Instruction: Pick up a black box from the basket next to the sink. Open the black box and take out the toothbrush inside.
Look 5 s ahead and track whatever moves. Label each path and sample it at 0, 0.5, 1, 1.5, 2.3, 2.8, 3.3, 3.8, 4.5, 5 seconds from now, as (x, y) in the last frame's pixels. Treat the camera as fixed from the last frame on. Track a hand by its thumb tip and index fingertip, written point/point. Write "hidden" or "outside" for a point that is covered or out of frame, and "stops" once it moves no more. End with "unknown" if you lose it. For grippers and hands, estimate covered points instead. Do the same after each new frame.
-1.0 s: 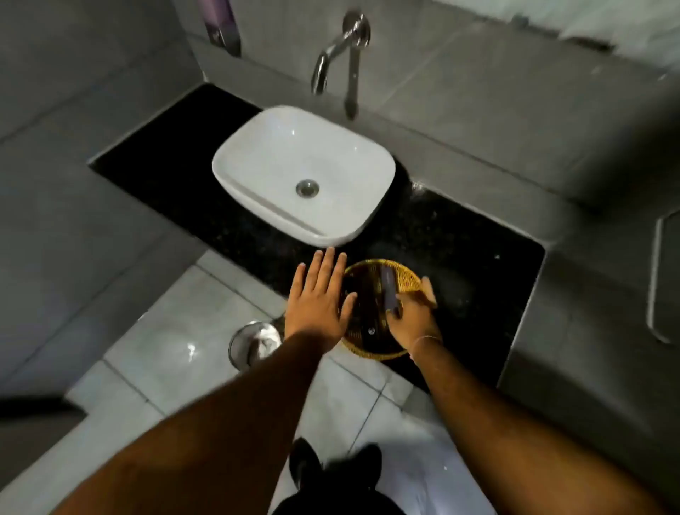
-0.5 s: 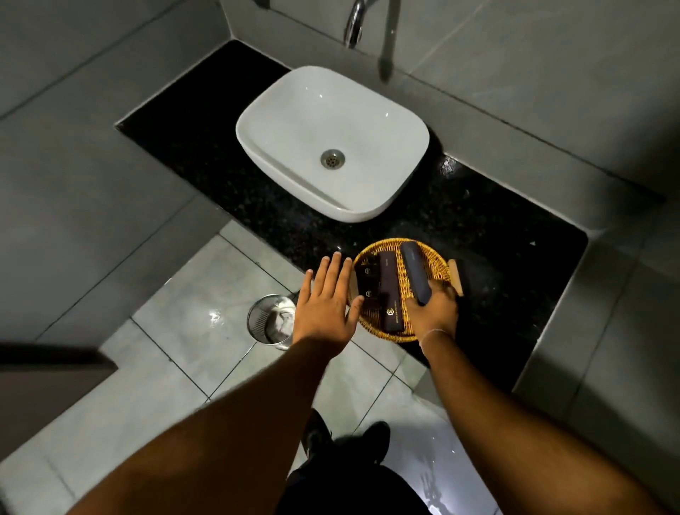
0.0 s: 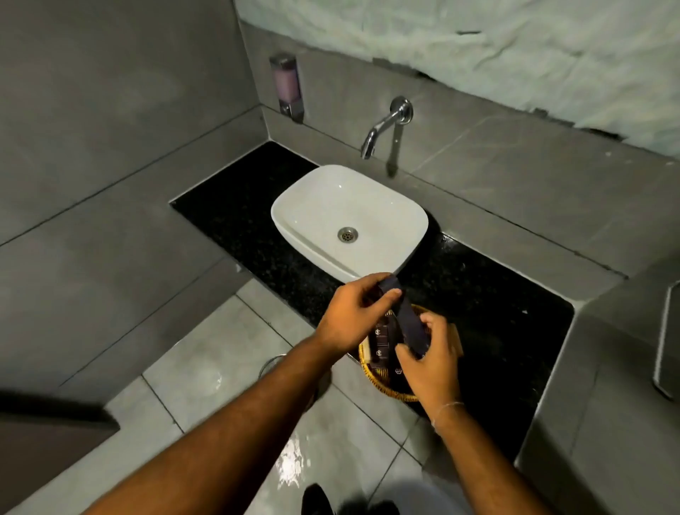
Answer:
long black box: (407, 316) (393, 311) (384, 310) (387, 307) (378, 326) (373, 313) (377, 298) (393, 268) (368, 290) (359, 272)
left hand: (395, 290)/(395, 279) (379, 299)/(388, 284) (373, 308)/(365, 299) (376, 303)/(371, 287) (356, 288)/(361, 279) (359, 273)/(364, 264) (351, 269)/(347, 264) (376, 340)/(353, 283) (338, 301)/(338, 281) (343, 261)/(343, 245)
right hand: (400, 347)/(418, 320) (384, 323)/(392, 285) (378, 323)/(384, 287) (381, 322)/(385, 289) (358, 332)/(366, 284) (362, 326)/(360, 304) (367, 316)/(364, 296) (370, 284)/(379, 268) (429, 294)/(396, 292) (400, 314)/(385, 316)

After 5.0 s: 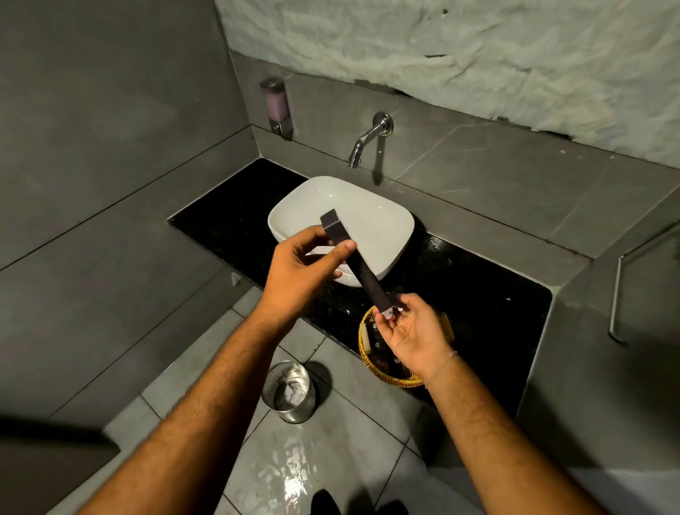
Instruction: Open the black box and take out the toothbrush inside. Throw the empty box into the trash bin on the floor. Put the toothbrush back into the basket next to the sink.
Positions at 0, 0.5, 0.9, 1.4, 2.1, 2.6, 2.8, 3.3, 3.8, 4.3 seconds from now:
long black box: (357, 262) (345, 254) (320, 258) (279, 303) (248, 392) (281, 369) (292, 378) stops
white toothbrush: hidden (390, 312) (392, 311) (382, 312) (329, 325) (331, 338) (329, 329) (361, 301) (404, 313) (418, 321)
small toothpaste tube: (389, 313) (398, 319) (406, 321) (398, 327) (341, 337) (337, 349) (335, 340) (368, 318) (413, 327) (441, 324)
left hand: (345, 246)/(343, 234) (323, 224)/(331, 228) (296, 234)/(305, 241) (256, 298)/(256, 302) (242, 403)/(237, 407) (277, 376)/(272, 383) (278, 386)/(269, 391) (309, 362)/(297, 343) (391, 310)/(405, 283) (418, 321)/(418, 320)
right hand: (395, 296)/(383, 299) (391, 315)/(382, 308) (401, 321)/(387, 318) (392, 326)/(385, 327) (337, 340)/(332, 342) (334, 355)/(330, 355) (332, 345)/(329, 347) (363, 322)/(356, 324) (409, 328)/(410, 326) (434, 327)/(434, 317)

